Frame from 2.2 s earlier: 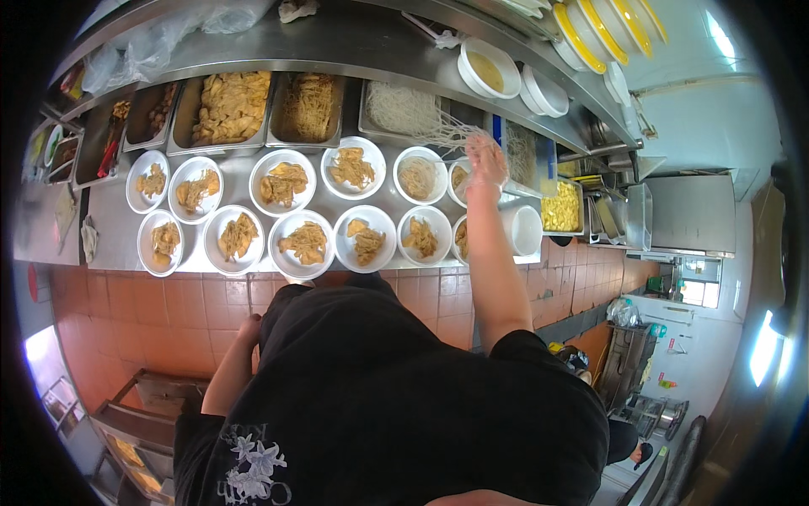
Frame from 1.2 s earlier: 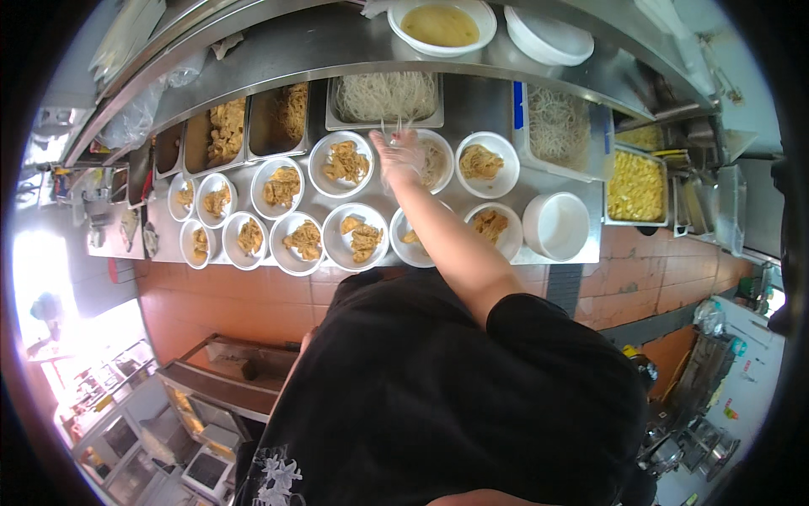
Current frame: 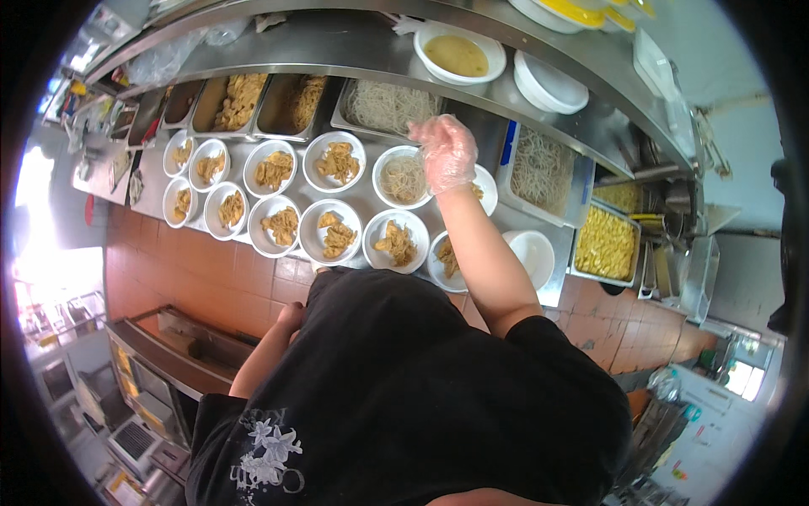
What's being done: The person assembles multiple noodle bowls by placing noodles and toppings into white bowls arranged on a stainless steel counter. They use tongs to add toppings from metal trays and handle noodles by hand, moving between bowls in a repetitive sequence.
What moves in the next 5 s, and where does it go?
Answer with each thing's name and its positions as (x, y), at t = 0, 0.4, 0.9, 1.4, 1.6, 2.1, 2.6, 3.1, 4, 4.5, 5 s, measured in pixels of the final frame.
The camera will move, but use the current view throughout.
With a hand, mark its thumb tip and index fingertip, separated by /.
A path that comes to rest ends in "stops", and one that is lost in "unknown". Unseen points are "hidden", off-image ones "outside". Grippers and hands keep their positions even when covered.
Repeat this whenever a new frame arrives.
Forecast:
stack of empty white bowls: (531, 259) (531, 259) (531, 259) (531, 259) (531, 259) (531, 259) (531, 259) (531, 259) (523, 262) (481, 204) outside
handful of glass noodles: (404, 176) (378, 179) (393, 180) (401, 184) (393, 183) (392, 182) (404, 179) stops
left hand: (307, 307)/(302, 311) (311, 314)/(310, 320) (311, 318)/(312, 325) (309, 327)/(310, 333) (313, 334)/(314, 340) (309, 331)/(310, 337) (299, 319)/(296, 321) (287, 280)/(283, 282) (523, 244)/(516, 237) (436, 186)/(430, 174) outside
right hand: (448, 122)/(442, 140) (474, 90)/(468, 119) (405, 162)/(406, 164) (391, 159)/(385, 158) (385, 159)/(378, 158) (396, 172)/(392, 169) (428, 164)/(426, 157) (405, 206)/(408, 191) (451, 402)/(452, 404) (517, 370)/(517, 370) (501, 351)/(500, 352)

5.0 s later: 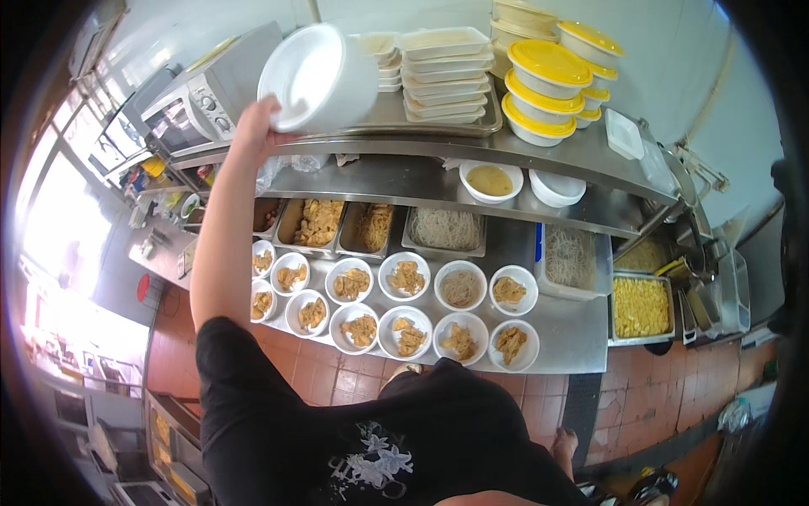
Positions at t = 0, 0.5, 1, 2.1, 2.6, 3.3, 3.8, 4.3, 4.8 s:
metal tray of cooked cabbage: hidden outside outside outside outside outside outside (597, 357) (583, 323)
left hand: (279, 102)/(289, 102) (443, 145)/(444, 137) (446, 406)/(448, 402) outside outside outside (524, 481)/(515, 478) (544, 350)/(537, 353) (530, 330)/(527, 335)
right hand: (562, 427)/(561, 428) (472, 446)/(468, 450) (421, 494)/(422, 494) outside outside unknown

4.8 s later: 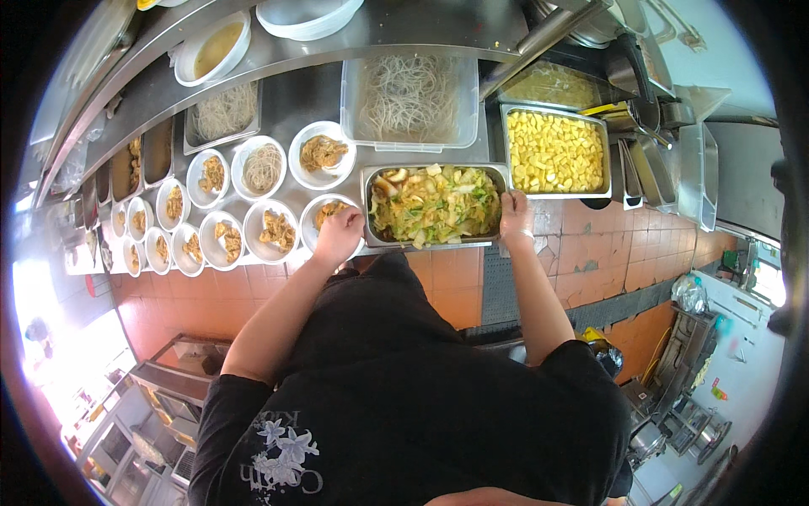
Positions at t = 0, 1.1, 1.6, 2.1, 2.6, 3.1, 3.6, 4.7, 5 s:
portion of cooked cabbage: hidden (468, 190) (333, 238) stops
clear plastic glove: hidden hidden hidden hidden hidden hidden hidden (159, 259) (132, 262)
left hand: (358, 217)/(361, 221) (279, 313)/(279, 316) (260, 291)/(262, 293) (267, 303)/(266, 304) (273, 294)/(273, 296) (215, 266)/(213, 262) (182, 264)/(164, 247) (138, 277)/(125, 271) (118, 276)/(115, 274)
right hand: (504, 195)/(506, 196) (461, 194)/(464, 180) (389, 225)/(383, 213) (443, 221)/(457, 204) (345, 233)/(342, 233) (256, 206)/(247, 218) (181, 219)/(182, 224) (142, 307)/(134, 292) (146, 286)/(144, 277)

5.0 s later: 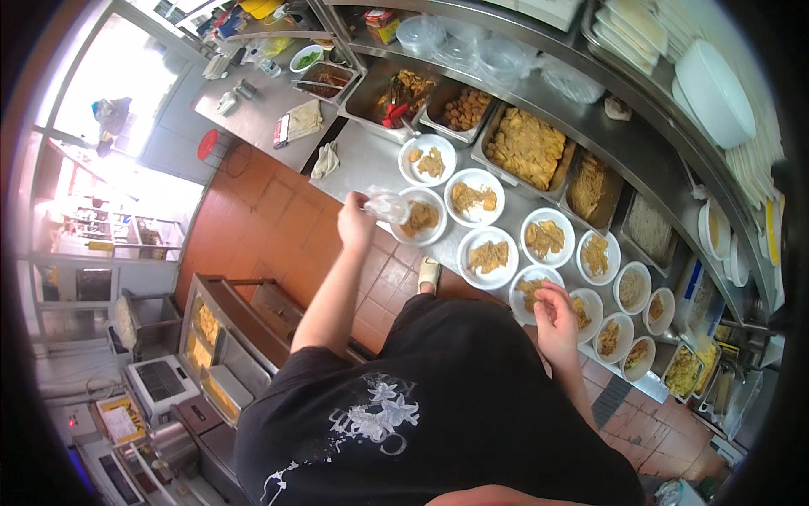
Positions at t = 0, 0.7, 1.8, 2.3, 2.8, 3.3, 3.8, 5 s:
clear plastic glove: (387, 206) (370, 158) stops
left hand: (369, 207)/(365, 199) (343, 211)/(339, 208) (607, 272)/(602, 276) (657, 235)/(655, 245) (627, 237)/(627, 233) (648, 234)/(629, 227) (653, 221)/(649, 219) (634, 204)/(637, 214)
right hand: (536, 304)/(537, 291) (561, 290)/(571, 280) (658, 239)/(662, 231) (645, 255)/(651, 247) (634, 239)/(652, 217) (637, 233)/(639, 222) (625, 234)/(628, 232) (646, 218)/(648, 211)

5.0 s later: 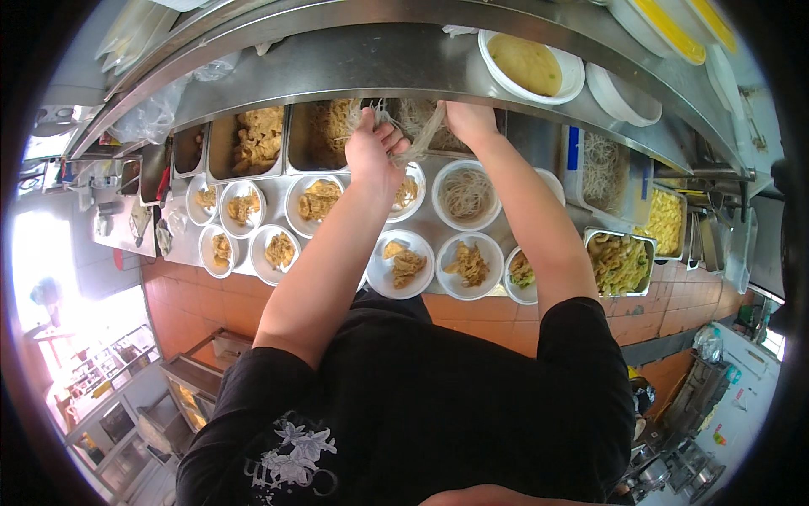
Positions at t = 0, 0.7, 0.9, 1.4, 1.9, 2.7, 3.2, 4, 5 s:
handful of glass noodles: (398, 137) (190, 250) (194, 313) (331, 240) (404, 264) (405, 255) stops
left hand: (369, 111)/(375, 121) (92, 198)/(119, 246) (78, 268)/(102, 316) (317, 232)/(334, 262) (393, 265)/(396, 245) (350, 249)/(348, 240) (356, 246)/(355, 240) (372, 280)/(372, 273) (392, 262)/(383, 254)
right hand: (446, 101)/(446, 91) (445, 103)/(448, 94) (447, 128)/(456, 98) (351, 284)/(347, 264) (418, 257)/(417, 243) (433, 243)/(433, 238) (446, 229)/(443, 226) (428, 222)/(431, 224) (420, 156)/(425, 154)

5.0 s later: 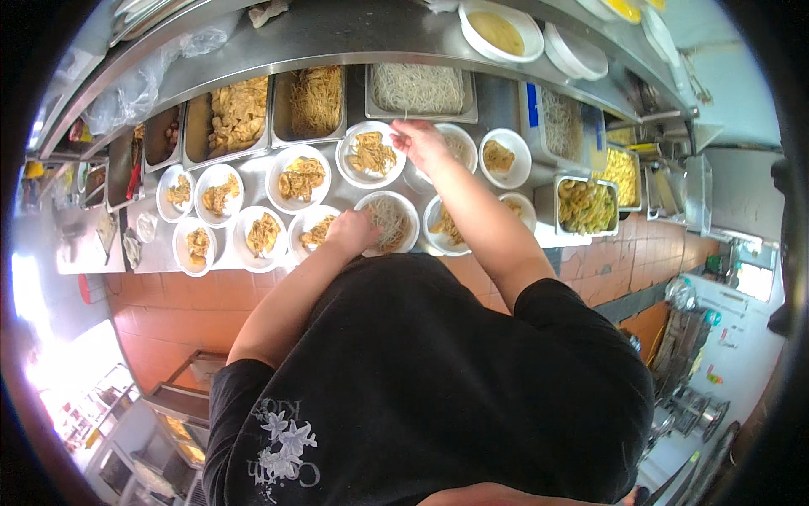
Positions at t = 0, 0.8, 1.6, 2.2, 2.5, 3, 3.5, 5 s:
handful of glass noodles: hidden hidden (468, 101) (439, 89) (431, 90) (414, 91) (421, 98) (505, 159)
left hand: (378, 230)/(367, 225) (386, 235)/(383, 234) (456, 77)/(476, 96) (427, 78)/(435, 76) (424, 75)/(424, 87) (410, 78)/(408, 82) (383, 78)/(405, 76) (512, 135)/(504, 141)
right hand: (397, 125)/(401, 124) (433, 83)/(433, 69) (475, 87)/(472, 81) (444, 99)/(448, 92) (446, 80)/(431, 84) (428, 84)/(423, 82) (457, 85)/(446, 87) (511, 161)/(501, 159)

